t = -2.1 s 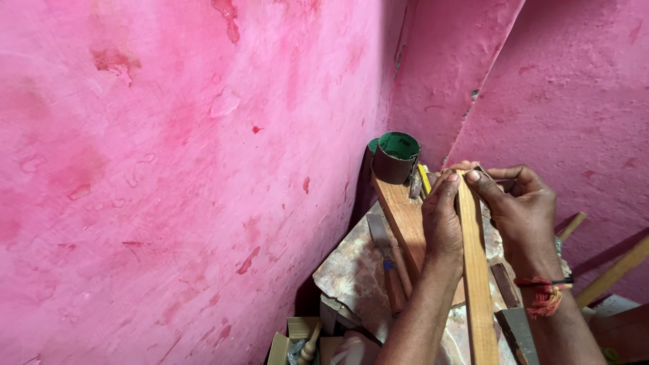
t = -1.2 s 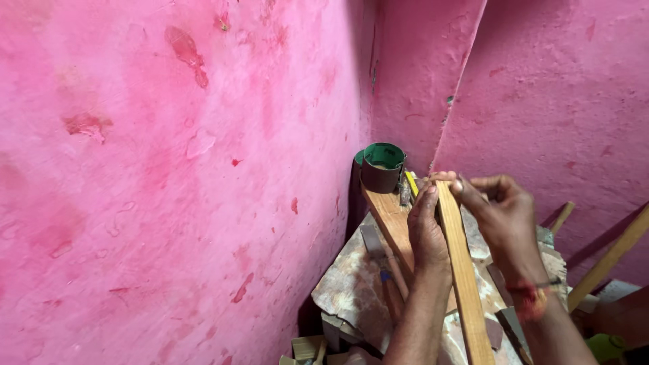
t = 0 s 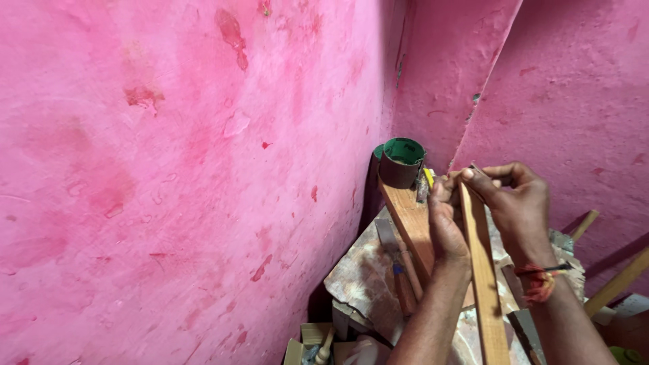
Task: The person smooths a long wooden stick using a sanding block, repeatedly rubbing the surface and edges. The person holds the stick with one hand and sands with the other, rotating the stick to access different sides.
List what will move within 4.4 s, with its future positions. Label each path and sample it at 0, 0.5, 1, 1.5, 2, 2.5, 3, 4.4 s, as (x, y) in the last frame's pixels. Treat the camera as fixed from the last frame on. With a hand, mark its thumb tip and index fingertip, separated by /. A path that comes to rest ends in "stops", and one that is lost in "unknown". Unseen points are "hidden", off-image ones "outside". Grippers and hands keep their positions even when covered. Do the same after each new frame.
small folded brown sandpaper piece: (484, 175) (484, 175) (481, 178) (479, 183) (481, 183) (478, 187) (485, 193) (488, 184)
left hand: (434, 182)/(468, 173) (434, 186)/(464, 173) (426, 187)/(456, 172) (421, 188)/(454, 174) (425, 189)/(454, 173) (420, 188)/(451, 172) (423, 190)/(453, 173) (429, 192)/(459, 174)
right hand: (470, 174)/(480, 174) (472, 176)/(484, 180) (470, 179)/(484, 183) (465, 182)/(480, 184) (466, 183)/(480, 186) (463, 189)/(477, 192) (466, 197)/(483, 200) (475, 184)/(494, 189)

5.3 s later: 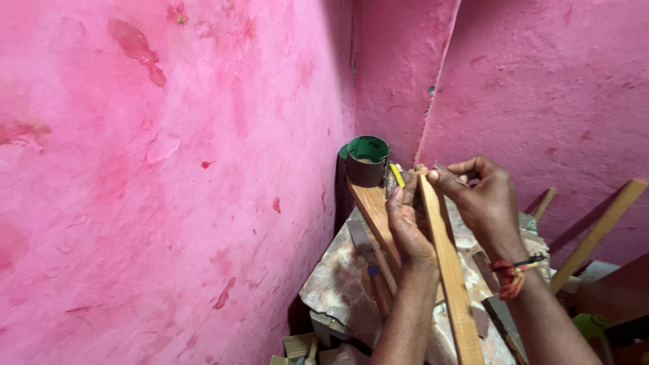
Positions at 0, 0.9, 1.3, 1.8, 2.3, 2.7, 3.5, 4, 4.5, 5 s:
small folded brown sandpaper piece: (450, 175) (451, 184) (466, 193) (467, 191) (460, 182) (465, 205) (446, 191) (470, 267) (442, 176) (469, 272)
left hand: (393, 190)/(420, 169) (388, 192)/(417, 172) (394, 187)/(423, 165) (399, 188)/(425, 168) (395, 191)/(422, 167) (394, 188)/(420, 166) (398, 192)/(420, 170) (414, 192)/(419, 168) (412, 190)/(426, 171) (405, 191)/(418, 169)
right hand: (433, 176)/(450, 178) (435, 182)/(452, 185) (447, 190)/(461, 191) (449, 188)/(465, 191) (444, 185)/(456, 187) (447, 204)/(457, 206) (433, 189)/(446, 194) (447, 270)/(463, 270) (429, 179)/(446, 176) (448, 270)/(462, 268)

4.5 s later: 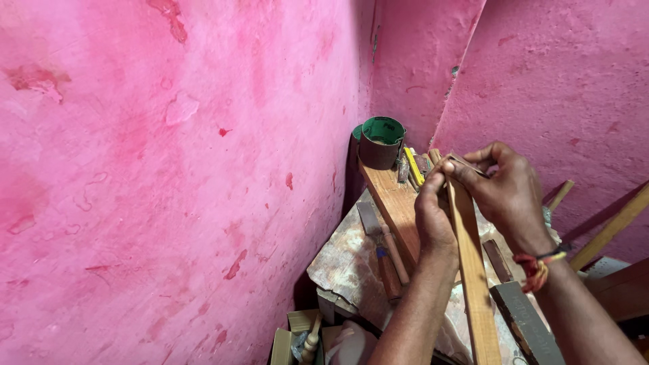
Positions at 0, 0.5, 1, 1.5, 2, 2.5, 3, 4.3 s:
long light wooden stick: (475, 278) (469, 281) (471, 281) (472, 287) (469, 279) (468, 282) (469, 280) (457, 279)
small folded brown sandpaper piece: (467, 165) (490, 264) (469, 160) (489, 258) (467, 167) (491, 272) (475, 177) (471, 162)
left hand: (434, 178)/(450, 159) (426, 179)/(441, 157) (436, 182)/(448, 158) (439, 182)/(447, 160) (428, 179)/(442, 161) (436, 171)/(440, 160) (434, 173)/(444, 165) (431, 171)/(430, 155)
right hand: (453, 167)/(471, 165) (469, 262)/(482, 260) (455, 162)/(471, 164) (465, 260)/(485, 261) (449, 173)/(469, 173) (468, 267)/(483, 267) (456, 177)/(469, 180) (470, 167)/(474, 170)

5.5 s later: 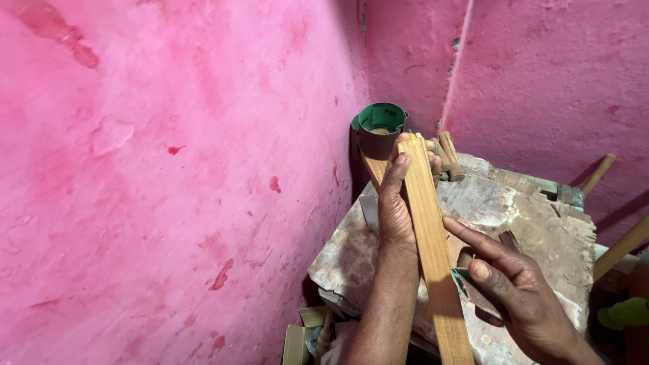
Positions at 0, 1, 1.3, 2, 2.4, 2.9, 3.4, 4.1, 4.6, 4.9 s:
long light wooden stick: (436, 264) (441, 263) (453, 271) (462, 269) (454, 269) (452, 268) (453, 272) (459, 269) stops
small folded brown sandpaper piece: (475, 291) (467, 292) (444, 187) (472, 177) (463, 187) (442, 167) (445, 163) (469, 200) (460, 196) (452, 158)
left hand: (404, 158)/(406, 139) (399, 150)/(411, 142) (412, 153)/(420, 147) (425, 149)/(432, 142) (417, 150)/(421, 146) (412, 150)/(421, 145) (419, 156)/(429, 149) (422, 153)/(432, 145) stops
right hand: (477, 263)/(456, 229) (466, 271)/(465, 281) (445, 167)/(445, 188) (477, 152)/(465, 161) (471, 189)/(469, 189) (447, 155)/(447, 160) (450, 145)/(449, 159) (477, 187)/(476, 191) (462, 174)/(469, 180) (457, 140)/(460, 142)

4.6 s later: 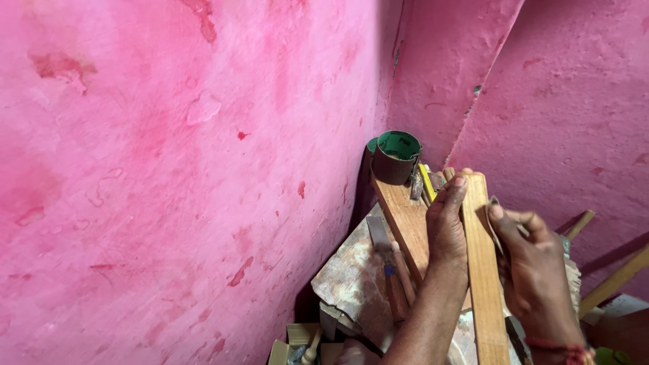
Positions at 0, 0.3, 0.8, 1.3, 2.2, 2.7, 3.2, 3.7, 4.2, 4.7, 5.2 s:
long light wooden stick: (486, 292) (484, 294) (483, 293) (482, 293) (476, 304) (473, 307) (474, 302) (476, 303) (474, 300) (475, 303) (477, 297)
small folded brown sandpaper piece: (493, 224) (487, 188) (483, 184) (487, 183) (504, 324) (484, 203) (490, 338) (481, 183) (498, 328) (486, 253) (493, 220)
left hand: (463, 179)/(471, 175) (461, 180)/(470, 173) (458, 177)/(468, 172) (456, 178)/(465, 172) (449, 181)/(455, 174) (447, 183)/(453, 176) (449, 184)/(454, 175) (452, 182)/(459, 174) (461, 176)/(457, 169) (449, 175)/(463, 172) (441, 176)/(462, 169)
right hand: (499, 204)/(501, 210) (495, 172)/(495, 175) (492, 174)/(494, 181) (489, 177)/(493, 182) (495, 323)/(502, 326) (478, 197)/(483, 204) (492, 331)/(499, 335) (475, 182)/(486, 183) (483, 329)/(495, 329) (474, 255)/(486, 255) (479, 217)/(492, 220)

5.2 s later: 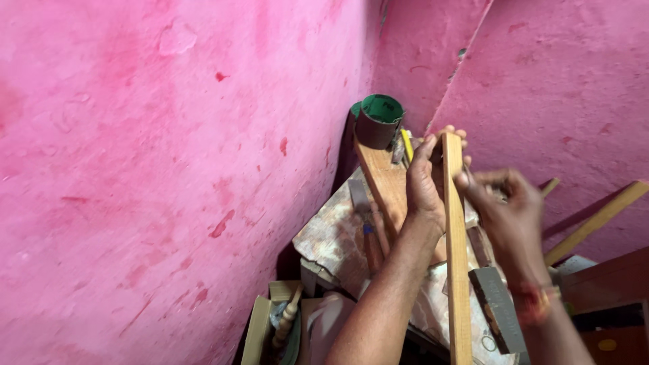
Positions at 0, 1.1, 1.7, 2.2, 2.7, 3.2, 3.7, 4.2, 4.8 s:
long light wooden stick: (457, 258) (447, 266) (448, 263) (449, 264) (449, 267) (452, 261) (444, 265) (452, 257) (450, 261)
small folded brown sandpaper piece: (477, 182) (461, 249) (458, 229) (471, 324) (464, 233) (479, 337) (462, 239) (473, 299) (473, 334)
left hand: (428, 139)/(450, 133) (432, 146)/(437, 138) (432, 147)/(442, 139) (427, 146)/(439, 140) (420, 149)/(440, 141) (418, 152)/(440, 141) (408, 149)/(434, 141) (422, 149)/(445, 137) (417, 151)/(441, 143)
right hand: (463, 179)/(476, 183) (449, 255)/(460, 258) (446, 233)/(461, 237) (454, 323)/(468, 320) (449, 238)/(465, 239) (458, 333)/(474, 330) (448, 244)/(461, 244) (458, 303)/(472, 294) (458, 338)/(469, 329)

